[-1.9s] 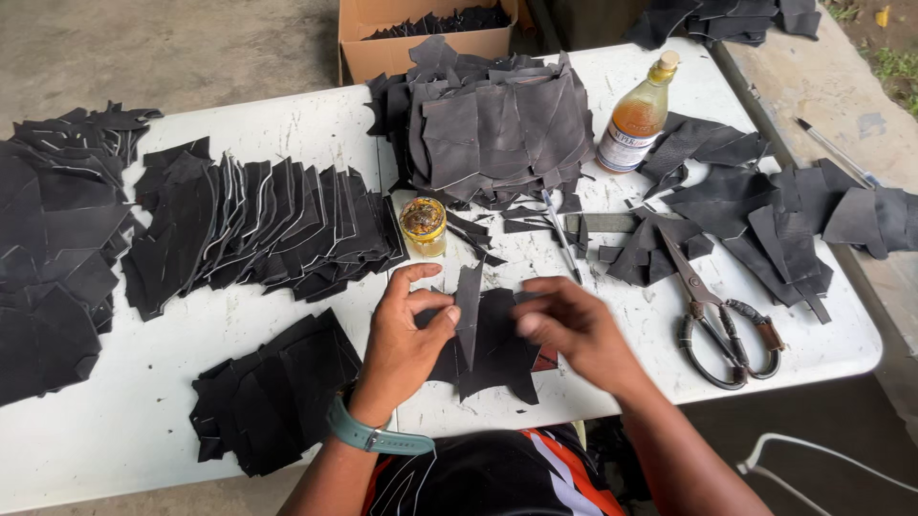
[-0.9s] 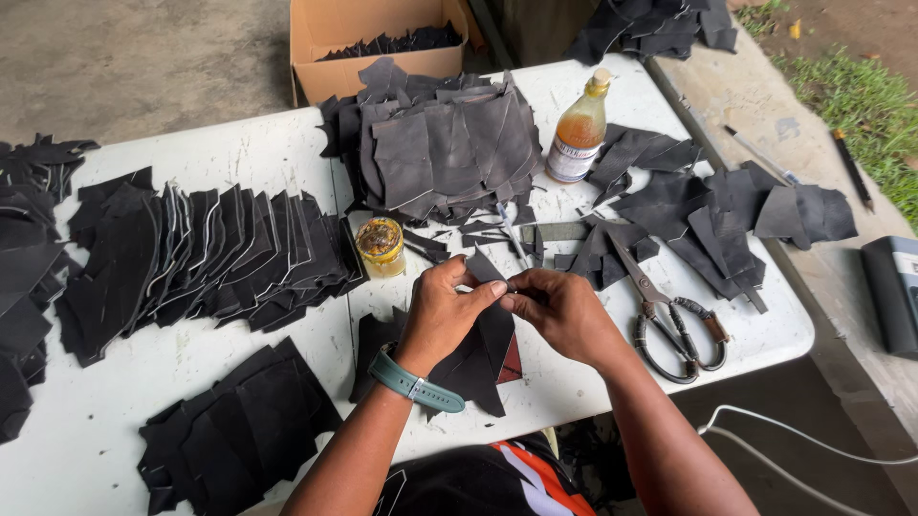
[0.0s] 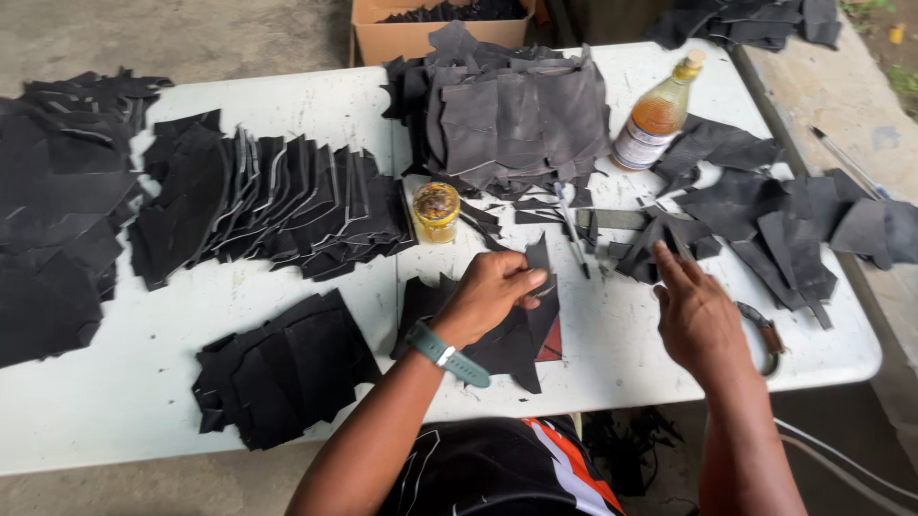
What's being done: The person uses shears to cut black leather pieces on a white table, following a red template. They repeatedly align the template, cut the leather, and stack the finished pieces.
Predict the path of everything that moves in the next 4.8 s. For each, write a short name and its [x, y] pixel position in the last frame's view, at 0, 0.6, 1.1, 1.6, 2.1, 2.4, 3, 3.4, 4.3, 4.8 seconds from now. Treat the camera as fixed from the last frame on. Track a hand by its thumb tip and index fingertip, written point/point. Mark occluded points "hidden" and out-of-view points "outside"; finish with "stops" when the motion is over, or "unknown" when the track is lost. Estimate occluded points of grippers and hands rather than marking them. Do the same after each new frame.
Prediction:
triangular black leather piece: [538, 267] [530, 295] [533, 292] [534, 294] [531, 294] [531, 292] [531, 289] [530, 290] [532, 294] [541, 303]
small black leather strip: hidden [610, 301] [544, 332] [572, 333] [576, 315] [552, 328] [550, 325] [544, 330] [560, 330] [573, 328]
left hand: [540, 274]/[537, 286] [530, 323]/[529, 284] [526, 335]/[527, 297] [525, 335]/[524, 291] [525, 334]/[523, 295] [526, 335]/[523, 295] [526, 334]/[534, 306] [527, 335]/[534, 306] [523, 336]/[530, 299] [509, 326]/[503, 293]
right hand: [654, 279]/[651, 239] [619, 296]/[613, 279] [554, 318]/[563, 318] [589, 323]/[578, 308] [585, 325]/[581, 306] [557, 337]/[555, 318] [548, 341]/[557, 294] [557, 312]/[565, 297] [580, 318]/[577, 294] [561, 290]/[563, 277]

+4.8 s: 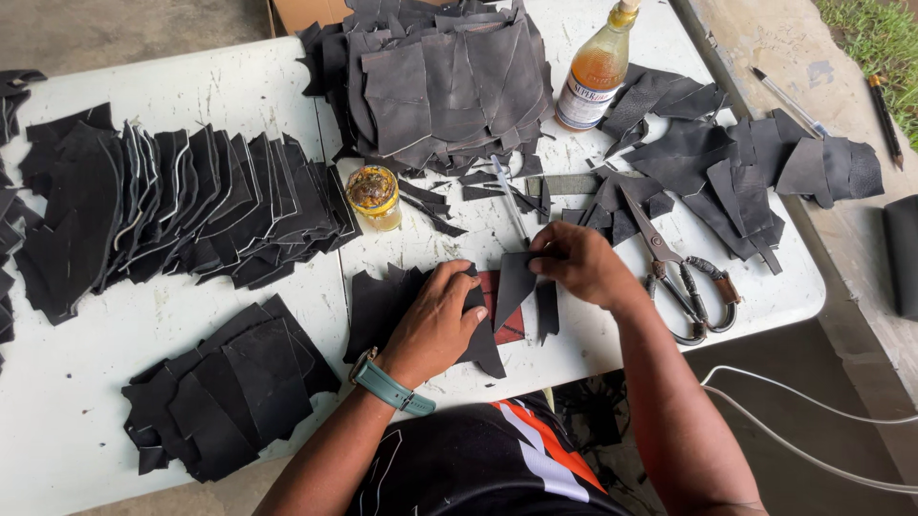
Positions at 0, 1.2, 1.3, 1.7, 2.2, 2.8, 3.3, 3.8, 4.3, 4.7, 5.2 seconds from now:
small black leather strip: [546, 308] [546, 308] [546, 308] [526, 318] [523, 316] [547, 300] stops
left hand: [481, 311]/[472, 278] [500, 317]/[488, 282] [500, 316]/[494, 278] [502, 326]/[503, 289] [499, 322]/[508, 288] [497, 357]/[512, 323] [491, 460]/[502, 450] [496, 457]/[507, 439] [490, 451]/[502, 425] [502, 445]/[517, 409] [548, 469]/[581, 431]
right hand: [532, 268]/[534, 254] [522, 258]/[525, 234] [540, 275]/[543, 248] [542, 303]/[543, 297] [536, 297]/[539, 286] [576, 265]/[581, 265] [581, 269]/[579, 265] [571, 265]/[579, 265] [594, 251]/[597, 256] [583, 245]/[585, 245] [579, 269]/[577, 255]

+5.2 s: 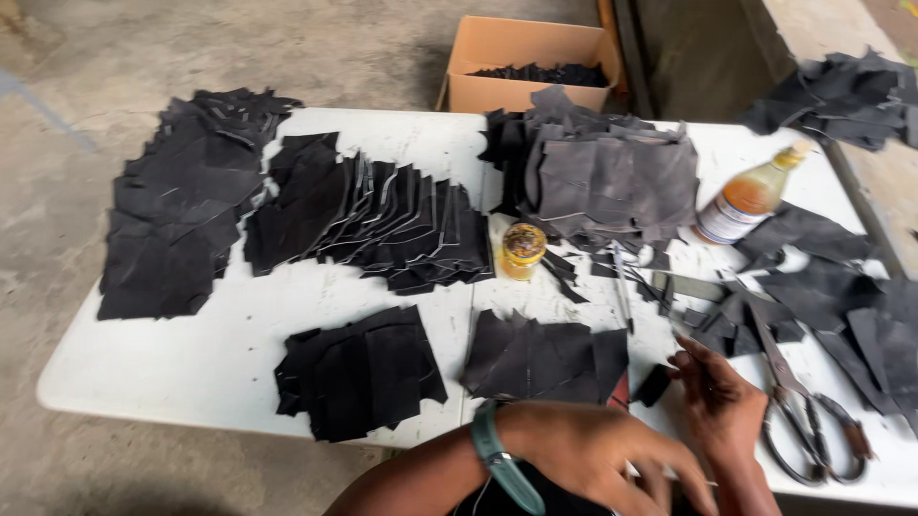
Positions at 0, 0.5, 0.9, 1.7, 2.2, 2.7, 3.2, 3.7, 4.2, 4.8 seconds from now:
small black leather strip: [654, 384] hidden hidden [662, 375] hidden hidden hidden hidden hidden [688, 339]
pointed black leather scrap: hidden hidden hidden hidden hidden [296, 128] [310, 136] [278, 102] [512, 190] [656, 382]
left hand: outside/[694, 509] [508, 338]/[503, 310] [471, 328]/[463, 295] [576, 411]/[594, 382] [427, 267]/[402, 225] [360, 251]/[363, 218] [336, 163]/[315, 147] [267, 117]/[283, 118] [481, 206]/[488, 203] [600, 376]/[610, 339]
right hand: [684, 361]/[684, 347] [624, 362]/[630, 330] [599, 373]/[603, 340] [664, 364]/[680, 351] [501, 278]/[508, 225] [349, 199]/[342, 160] [359, 213]/[353, 192] [346, 203]/[336, 169] [523, 225]/[523, 215] [655, 396]/[649, 359]

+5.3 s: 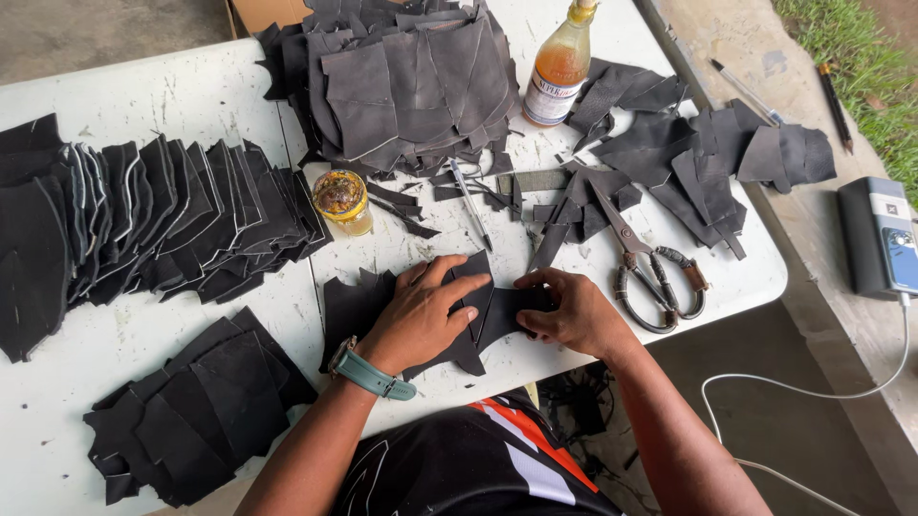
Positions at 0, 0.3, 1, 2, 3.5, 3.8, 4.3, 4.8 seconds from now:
pointed black leather scrap: [511, 311] [511, 313] [522, 313] [510, 320] [526, 285] [522, 291] [485, 285] [500, 316]
left hand: [474, 314]/[482, 277] [477, 320]/[483, 283] [473, 318]/[481, 284] [472, 322]/[480, 291] [507, 281]/[503, 258] [509, 282]/[505, 251] [463, 296]/[461, 267] [475, 323]/[477, 301]
right hand: [520, 318]/[519, 288] [517, 321]/[520, 292] [550, 312]/[547, 281] [538, 318]/[534, 296] [553, 306]/[560, 292] [538, 298]/[541, 286] [668, 297]/[682, 267] [656, 305]/[672, 265]

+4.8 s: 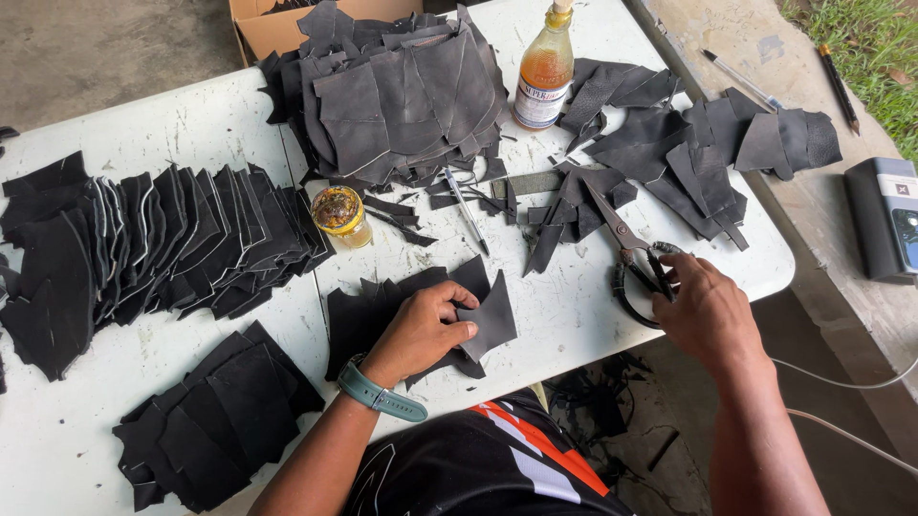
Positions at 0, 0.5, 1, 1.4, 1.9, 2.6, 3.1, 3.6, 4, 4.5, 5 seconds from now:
pointed black leather scrap: [492, 318] [500, 300] [555, 258] [508, 220] [504, 221] [522, 248] [477, 278] [506, 314] [493, 312] [511, 318] [511, 318]
large shears with wrapped handles: [633, 244] [695, 278] [618, 265] [547, 310] [544, 311] [553, 298] [595, 257] [581, 252] stops
small glass glue jar: [341, 222] [341, 222] [341, 222] [341, 222] [341, 222] [341, 222] [341, 222] [341, 222] [341, 222] [346, 220] [371, 226]
stained yellow jar lid: [337, 208] [337, 208] [337, 208] [337, 208] [337, 208] [337, 208] [337, 208] [337, 208] [337, 208] [342, 205] [362, 214]
left hand: [472, 327]/[474, 306] [472, 292]/[473, 263] [546, 280]/[539, 245] [511, 252]/[499, 199] [515, 244]/[499, 188] [536, 267]/[528, 221] [457, 280]/[445, 264] [465, 327]/[465, 310] [465, 337]/[467, 318] [365, 232]/[335, 166] [389, 225]/[365, 198]
right hand: [654, 301]/[668, 260] [660, 300]/[677, 294] [557, 301]/[577, 305] [529, 357]/[538, 349] [520, 335]/[541, 359] [525, 313]/[543, 339] [602, 297]/[633, 255] [523, 302]/[524, 276] [507, 303]/[514, 275] [456, 282]/[461, 220] [373, 252]/[376, 197]

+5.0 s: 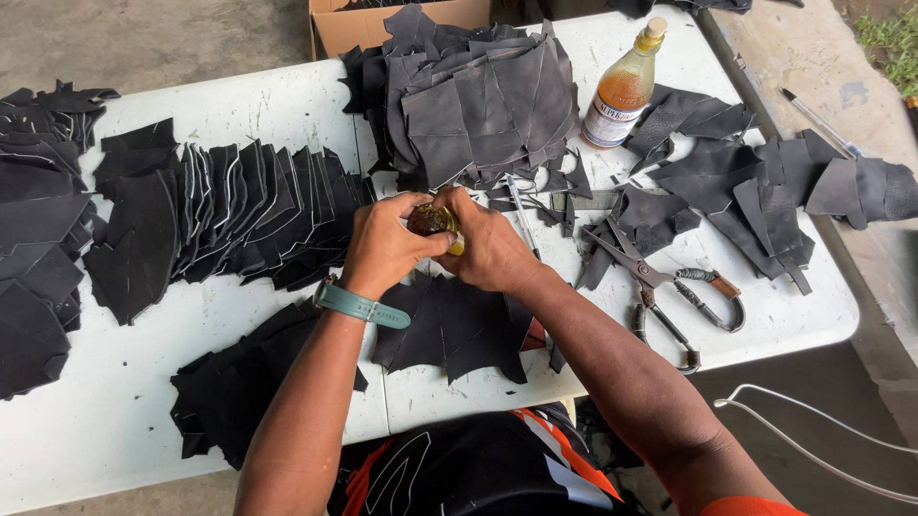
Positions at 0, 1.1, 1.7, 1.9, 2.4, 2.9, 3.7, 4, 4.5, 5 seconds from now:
triangular black leather piece: [518, 315] [518, 315] [515, 275] [523, 277] [524, 284] [529, 284] [524, 277] [526, 289] [531, 299] [520, 287]
small glass glue jar: [436, 232] [461, 233] stops
stained yellow jar lid: [429, 219] [399, 284] stops
left hand: [453, 232]/[431, 203] [510, 317]/[496, 277] [520, 278]/[509, 238] [518, 295]/[502, 229] [519, 304]/[522, 255] [524, 315]/[530, 250] [518, 323]/[524, 238] [520, 339]/[527, 254] [521, 347]/[534, 265] [513, 333]/[524, 255]
right hand: [432, 257]/[443, 204] [509, 268]/[467, 234] [649, 304]/[613, 243] [616, 357]/[573, 287] [586, 359]/[559, 285] [574, 351]/[566, 277] [560, 401]/[546, 359] [563, 360]/[559, 313] [574, 332]/[572, 278] [568, 402]/[553, 370]

